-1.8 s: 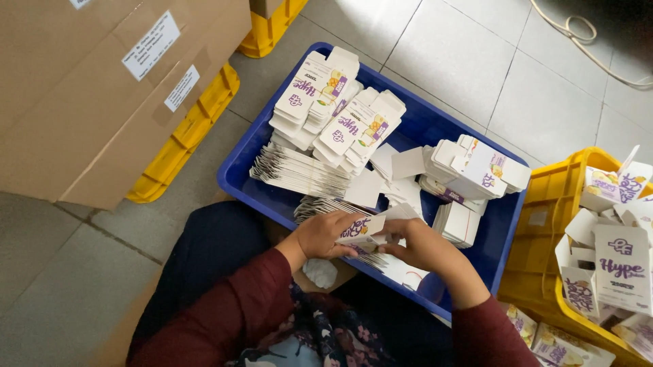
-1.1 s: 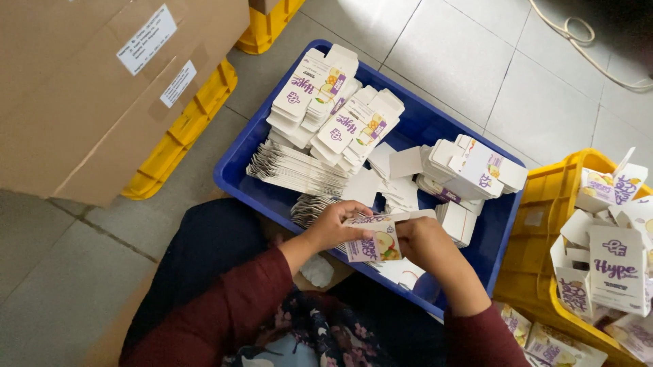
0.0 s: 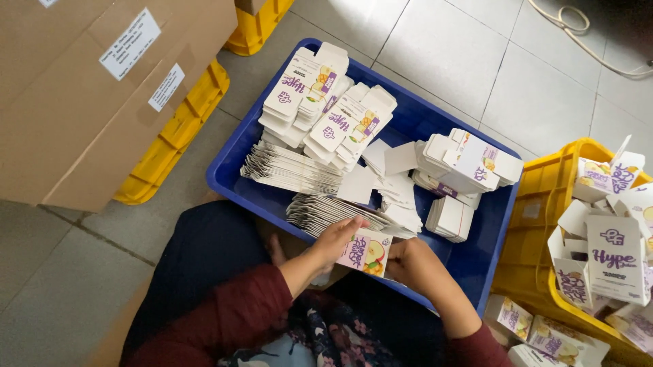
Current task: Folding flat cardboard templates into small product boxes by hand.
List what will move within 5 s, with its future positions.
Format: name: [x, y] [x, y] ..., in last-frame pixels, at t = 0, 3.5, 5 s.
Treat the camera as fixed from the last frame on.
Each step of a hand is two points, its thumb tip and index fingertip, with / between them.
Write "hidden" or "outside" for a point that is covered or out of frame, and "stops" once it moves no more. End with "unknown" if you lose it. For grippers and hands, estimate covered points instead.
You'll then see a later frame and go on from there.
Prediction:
left hand: [359, 216]/[367, 225] [341, 214]/[338, 196] [343, 220]/[342, 193]
right hand: [385, 268]/[380, 267] [575, 219]/[572, 213] [434, 240]/[428, 231]

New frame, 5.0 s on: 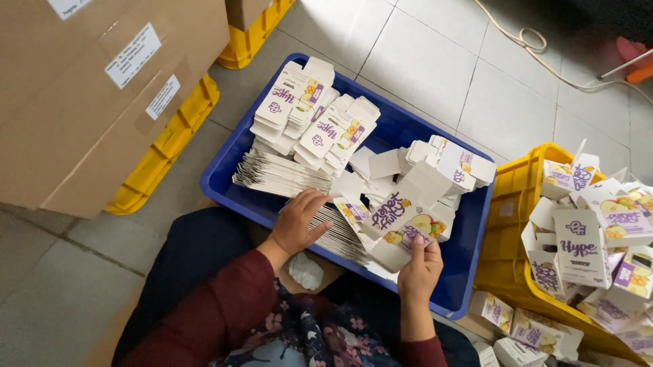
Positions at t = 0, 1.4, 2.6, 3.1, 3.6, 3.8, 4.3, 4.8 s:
white and purple Hype product box: [406, 218] [365, 261] [371, 299] [372, 298] [373, 304] [371, 304] [368, 307] [364, 310]
left hand: [334, 222]/[332, 196] [360, 270]/[360, 263] [376, 285]/[377, 252] [379, 301]/[378, 258] [374, 304]/[379, 275] [374, 305]/[376, 277] [375, 308]/[373, 252] [376, 309]/[390, 260]
right hand: [420, 239]/[415, 231] [428, 293]/[417, 271] [374, 304]/[399, 265] [379, 303]/[405, 276] [456, 295]/[445, 247] [443, 283]/[418, 272] [407, 289]/[407, 279] [403, 299]/[402, 284]

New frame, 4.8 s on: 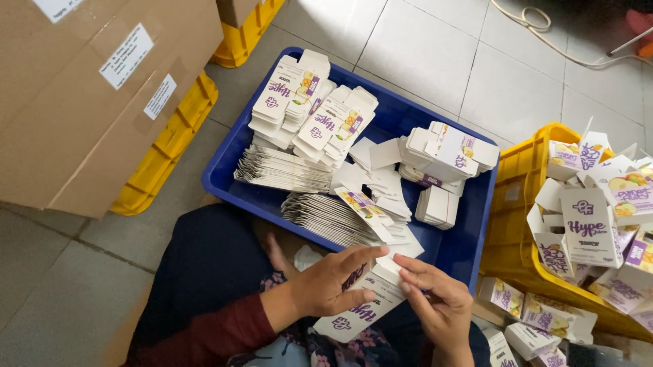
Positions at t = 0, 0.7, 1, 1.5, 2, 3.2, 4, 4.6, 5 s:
white and purple Hype product box: [362, 299] [362, 300] [368, 298] [368, 301] [349, 271] [318, 185] stops
small white cardboard insert: hidden hidden hidden hidden hidden hidden [395, 217] [419, 211] [430, 207]
left hand: [373, 296]/[385, 248] [374, 293]/[387, 257] [379, 292]/[385, 266] [379, 286]/[384, 260] [346, 237]/[353, 226] [332, 206]/[307, 180] stops
right hand: [402, 287]/[400, 272] [392, 289]/[392, 279] [397, 290]/[407, 276] [397, 287]/[405, 273] [388, 280]/[395, 253] [407, 213]/[412, 202] [393, 234]/[407, 212] [420, 216]/[424, 207] [429, 212]/[431, 199]

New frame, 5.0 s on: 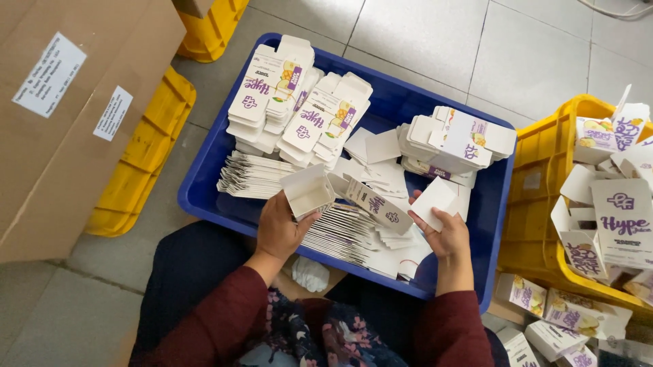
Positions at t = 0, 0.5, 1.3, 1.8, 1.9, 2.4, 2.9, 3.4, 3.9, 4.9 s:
white and purple Hype product box: [309, 193] [313, 198] [320, 219] [325, 225] [324, 226] [322, 223] [324, 225] [323, 225] [327, 226] [388, 217]
small white cardboard insert: [436, 203] [440, 203] [353, 223] [351, 230] [347, 233] [338, 234] hidden hidden hidden hidden
left hand: [324, 216]/[297, 192] [323, 216]/[297, 191] [328, 239]/[317, 204] [328, 244]/[323, 207] [327, 247]/[325, 207] [328, 251]/[325, 202] [326, 250]/[326, 204] [327, 248]/[326, 204] [325, 251]/[326, 207] [321, 266]/[314, 192]
right hand: [436, 208]/[437, 193] [462, 200]/[438, 193] [363, 245]/[351, 233] [369, 251]/[350, 235] [359, 249]/[343, 236] [345, 248]/[331, 239] [348, 251]/[336, 240] [359, 234]/[334, 228] [348, 232]/[351, 231] [379, 252]/[395, 233]

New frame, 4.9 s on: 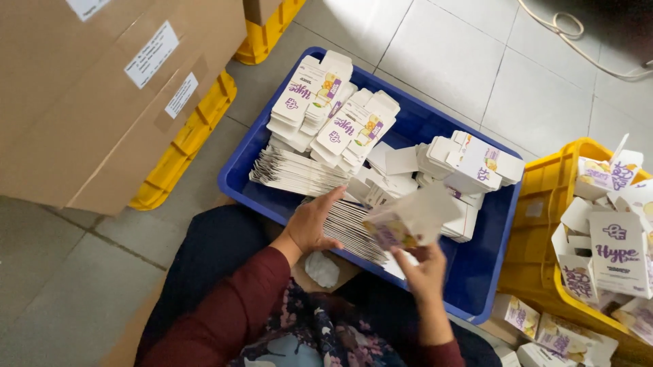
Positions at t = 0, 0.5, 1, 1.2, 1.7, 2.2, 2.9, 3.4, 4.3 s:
white and purple Hype product box: [372, 190] [372, 190] [372, 190] [372, 190] [372, 190] [372, 190] [412, 192] [393, 265] [393, 321]
left hand: [346, 255]/[345, 188] [349, 232]/[343, 185] [351, 224]/[346, 182] [352, 221]/[346, 183] [353, 221]/[347, 184] [352, 224]/[346, 185] [346, 229]/[342, 189] [382, 277]/[363, 213] [376, 312]/[388, 256]

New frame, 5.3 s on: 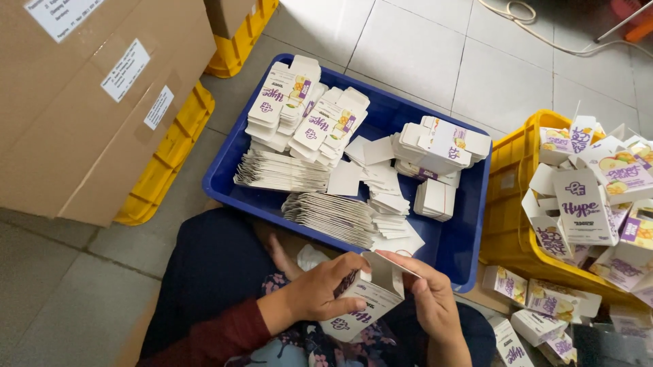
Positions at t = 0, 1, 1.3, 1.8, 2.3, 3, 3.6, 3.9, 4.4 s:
white and purple Hype product box: [364, 302] [359, 304] [359, 304] [362, 302] [360, 302] [357, 302] [363, 303] [360, 304] [347, 274]
left hand: [363, 304]/[367, 270] [361, 307]/[373, 259] [360, 304]/[372, 256] [360, 297]/[369, 261] [360, 293]/[370, 257] [363, 290]/[368, 258] [370, 294]/[373, 262] [370, 292]/[373, 264] [340, 242]/[343, 229]
right hand: [411, 281]/[387, 257] [391, 296]/[378, 278] [377, 305]/[373, 275] [380, 294]/[405, 255] [380, 288]/[391, 269] [378, 281]/[388, 280] [379, 285]/[395, 272] [380, 284]/[393, 279] [376, 291]/[371, 265]

